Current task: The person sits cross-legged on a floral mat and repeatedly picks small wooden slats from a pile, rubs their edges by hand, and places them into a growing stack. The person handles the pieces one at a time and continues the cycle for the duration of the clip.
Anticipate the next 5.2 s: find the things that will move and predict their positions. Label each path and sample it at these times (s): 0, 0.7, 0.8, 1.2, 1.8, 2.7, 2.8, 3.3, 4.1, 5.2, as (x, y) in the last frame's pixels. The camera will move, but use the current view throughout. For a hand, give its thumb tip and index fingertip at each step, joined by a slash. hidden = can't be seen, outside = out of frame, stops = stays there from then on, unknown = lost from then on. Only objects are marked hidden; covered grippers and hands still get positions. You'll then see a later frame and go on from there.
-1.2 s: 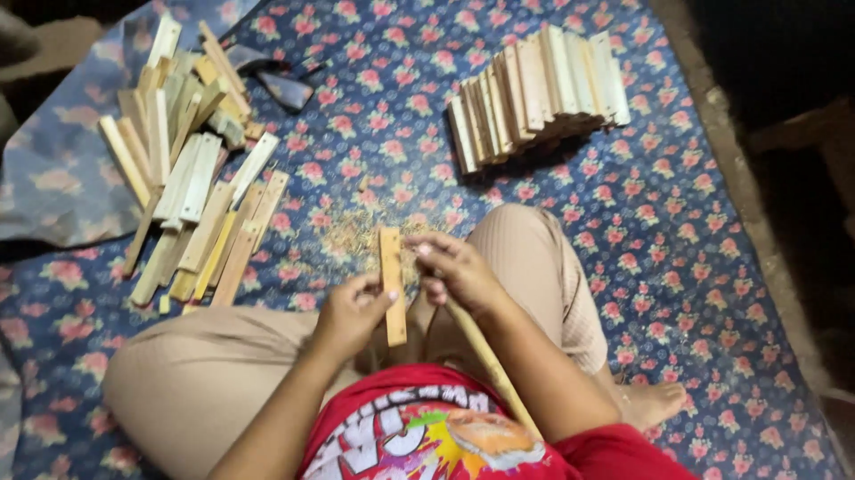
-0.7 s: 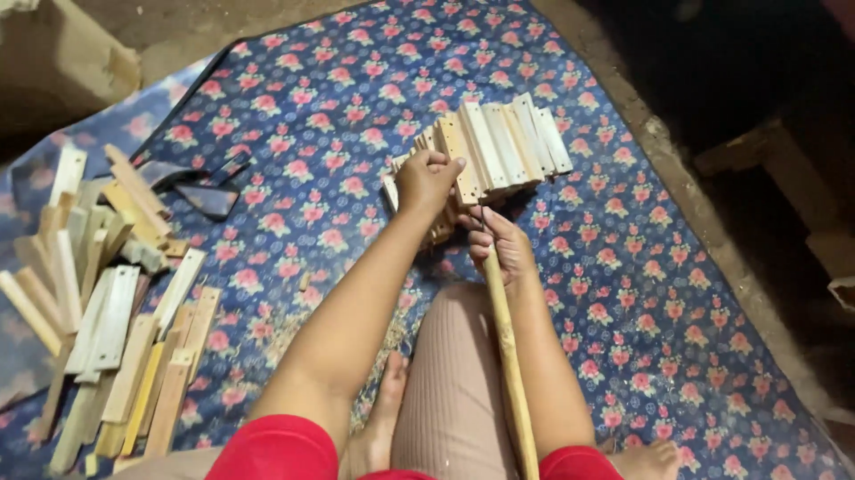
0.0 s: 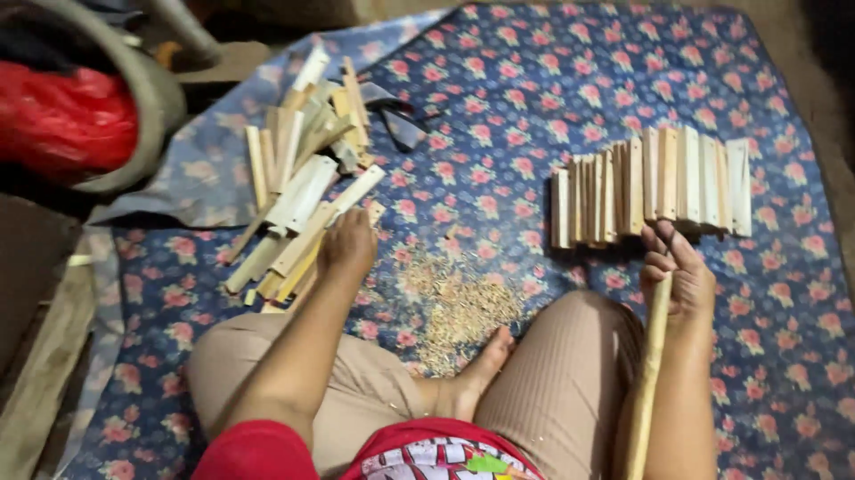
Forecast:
knife with long wooden handle: (652, 353) (502, 419) (494, 429) (467, 468) (497, 441) (465, 469) (465, 463) (480, 462) (466, 473) (477, 462)
light brown wooden slat: (318, 273) (342, 279) (333, 284) (356, 364) (373, 393) (359, 386) (359, 388) (366, 416) (371, 402) (361, 407)
pinkish wooden slat: (355, 229) (310, 297) (317, 290) stops
left hand: (370, 233)/(361, 216) (373, 270)/(369, 263) (367, 274)/(369, 254) (377, 353)/(377, 319) (394, 375)/(400, 351) (380, 358)/(385, 363) (380, 358)/(387, 364) (381, 364)/(385, 347) (377, 365)/(391, 353) (350, 347)/(380, 334)
right hand: (680, 235)/(665, 225) (468, 315)/(454, 298) (448, 317)/(437, 296) (392, 363)/(389, 319) (447, 328)/(434, 307) (403, 375)/(391, 344) (407, 372)/(393, 347) (425, 355)/(414, 317) (402, 382)/(394, 343) (421, 363)/(405, 327)

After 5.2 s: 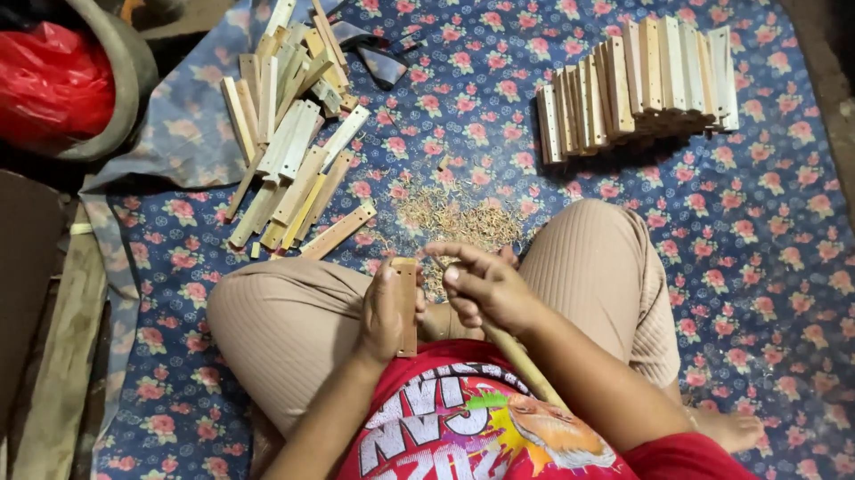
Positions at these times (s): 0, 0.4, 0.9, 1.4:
knife with long wooden handle: (516, 356) (500, 356) (525, 358) (543, 341)
left hand: (382, 267)/(408, 258) (413, 278)/(428, 283) (418, 277)/(430, 294) (372, 305)/(410, 327)
right hand: (452, 274)/(432, 246) (439, 289)/(421, 263) (470, 268)/(454, 236) (495, 242)/(486, 219)

